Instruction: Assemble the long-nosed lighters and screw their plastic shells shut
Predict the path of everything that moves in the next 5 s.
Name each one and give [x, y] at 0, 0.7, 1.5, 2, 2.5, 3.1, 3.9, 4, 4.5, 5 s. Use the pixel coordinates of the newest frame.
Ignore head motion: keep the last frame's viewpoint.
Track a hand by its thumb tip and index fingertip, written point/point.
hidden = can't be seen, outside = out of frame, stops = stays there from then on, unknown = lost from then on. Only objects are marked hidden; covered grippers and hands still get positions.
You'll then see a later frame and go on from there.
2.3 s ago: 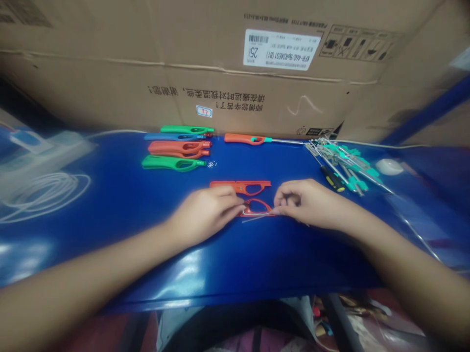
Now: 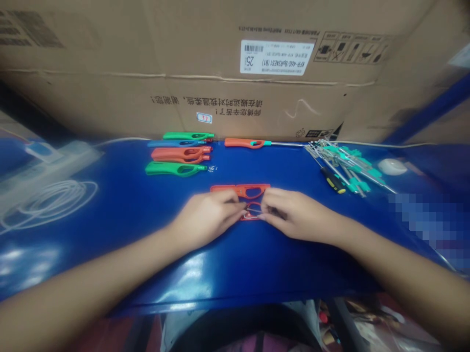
red lighter shell half with inner parts: [248, 214] [248, 213] [247, 212] [251, 208] [252, 207] [252, 206] [252, 207] [251, 207] [255, 208] [256, 209]
metal lighter nozzle with teal tip: hidden hidden [320, 203] hidden hidden hidden hidden hidden [302, 209] [302, 209]
left hand: [243, 212]/[244, 212] [234, 219]/[245, 207] [240, 216]/[253, 209] [240, 218]/[256, 216] [237, 219]/[259, 215] [236, 219]/[259, 216] [238, 219]/[258, 217] [238, 218]/[259, 216] [238, 217]/[255, 215] [238, 218]/[252, 214]
right hand: [263, 216]/[268, 219] [266, 214]/[271, 218] [265, 207]/[258, 211] [274, 214]/[275, 215] [272, 211]/[271, 216] [273, 211]/[271, 213] [271, 210]/[271, 214] [272, 210]/[272, 213] [284, 195]/[276, 193] [336, 172]/[331, 168]

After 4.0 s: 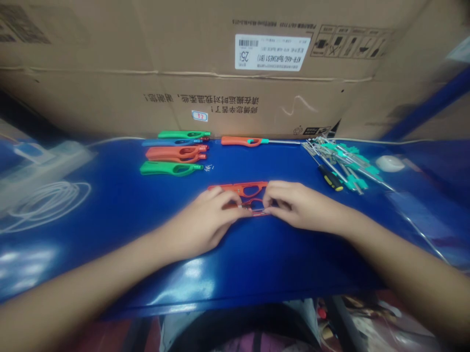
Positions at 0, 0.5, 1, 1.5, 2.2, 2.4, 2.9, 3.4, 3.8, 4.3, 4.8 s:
red lighter shell half with inner parts: [248, 206] [252, 208] [253, 208] [253, 209] [251, 210] [251, 209] [250, 209] [249, 209] [250, 209] [249, 210] [245, 216]
teal plastic trigger: hidden hidden hidden hidden [304, 172] [292, 182] [297, 175] [278, 186] [286, 191] [279, 187] [255, 209]
left hand: [234, 218]/[256, 216] [234, 217]/[252, 215] [235, 218]/[249, 214] [232, 219]/[252, 212] [231, 217]/[245, 206] [231, 218]/[245, 207] [231, 218]/[245, 212] [231, 219]/[246, 213] [232, 219]/[247, 213] [232, 220]/[247, 214] [240, 222]/[251, 214]
right hand: [269, 210]/[269, 212] [281, 193]/[273, 191] [334, 170]/[329, 165] [348, 182]/[333, 175] [307, 177]/[311, 172] [296, 186]/[301, 182] [300, 181]/[295, 180] [280, 180]/[288, 189] [281, 174]/[299, 192] [289, 190]/[288, 190] [269, 210]/[270, 213]

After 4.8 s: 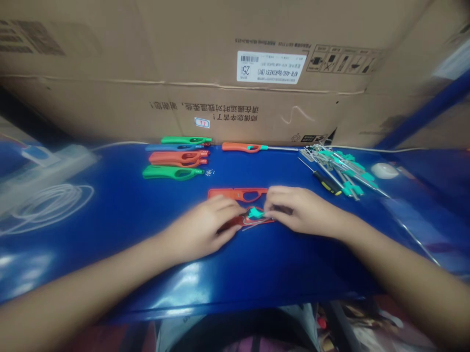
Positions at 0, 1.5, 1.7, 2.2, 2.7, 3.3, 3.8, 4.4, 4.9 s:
right hand: [268, 214]/[269, 218] [268, 221]/[270, 227] [268, 224]/[268, 228] [268, 224]/[263, 222] [264, 226]/[263, 227] [264, 223]/[271, 223] [264, 220]/[265, 219] [268, 216]/[264, 219] [271, 217]/[268, 219]

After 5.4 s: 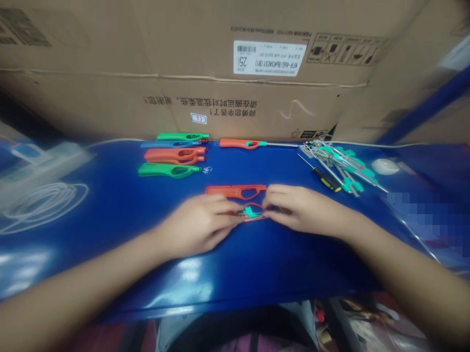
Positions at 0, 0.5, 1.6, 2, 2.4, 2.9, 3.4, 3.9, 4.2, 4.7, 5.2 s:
red lighter shell half with inner parts: [248, 216] [250, 216] [251, 217] [250, 216] [250, 218] [252, 219] [250, 221] [232, 223] stops
small clear gas tank: hidden hidden hidden hidden [304, 160] [299, 160] [287, 157] [240, 207] [232, 199] [230, 196] [231, 207]
left hand: [235, 226]/[245, 224] [232, 225]/[245, 222] [232, 225]/[245, 221] [233, 224]/[244, 222] [234, 225]/[245, 223] [235, 228]/[246, 224] [238, 223]/[250, 211] [240, 203]/[247, 192] [234, 195]/[240, 187] [236, 193]/[240, 200] [237, 200]/[233, 214]
right hand: [267, 215]/[267, 214] [304, 161]/[299, 155] [303, 163]/[304, 167] [308, 162]/[302, 164] [308, 163]/[304, 159] [306, 163]/[302, 164] [291, 160]/[289, 163] [245, 216]/[241, 210] [252, 219]/[241, 207] [253, 222]/[252, 223] [253, 215]/[259, 214]

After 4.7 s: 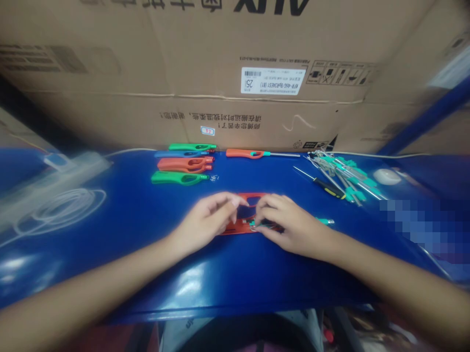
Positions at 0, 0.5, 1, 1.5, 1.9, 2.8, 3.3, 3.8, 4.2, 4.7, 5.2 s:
small clear gas tank: [238, 202] [239, 213] [242, 219] [247, 228] [248, 230] [249, 230] [250, 230] [249, 226] [250, 221] stops
left hand: [244, 200]/[246, 207] [245, 206]/[240, 220] [251, 220]/[251, 224] [255, 232]/[256, 231] [255, 233]/[256, 234] [254, 232]/[256, 236] [254, 231]/[257, 235] [255, 226]/[256, 233] [254, 223]/[253, 235] [255, 224]/[252, 240] [254, 219]/[252, 232]
right hand: [259, 228]/[258, 229] [259, 221]/[265, 220] [257, 222]/[259, 224] [255, 227]/[260, 229] [256, 226]/[261, 230] [255, 225]/[258, 230] [254, 227]/[257, 231] [253, 226]/[257, 230] [255, 217]/[261, 219] [254, 218]/[262, 221] [254, 213]/[260, 215]

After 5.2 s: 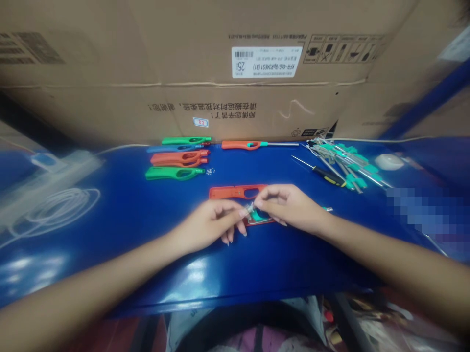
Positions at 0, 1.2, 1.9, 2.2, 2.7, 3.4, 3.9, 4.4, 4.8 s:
red lighter shell half with inner parts: [252, 222] [252, 222] [252, 222] [245, 219] [242, 217] stops
metal lighter nozzle with teal tip: [326, 209] [326, 209] hidden hidden hidden hidden hidden hidden [282, 216]
small clear gas tank: [247, 211] [246, 211] [245, 209] [239, 219] stops
left hand: [251, 211]/[249, 225] [249, 211]/[243, 228] [245, 211]/[243, 214] [238, 221]/[240, 220] [236, 219]/[240, 216] [231, 222]/[235, 219] stops
right hand: [250, 205]/[257, 207] [252, 207]/[255, 209] [257, 207]/[253, 203] [262, 225]/[253, 213] [264, 224]/[251, 214] [265, 235]/[243, 218] [268, 238]/[244, 220] [263, 237]/[246, 222] [272, 218]/[270, 216]

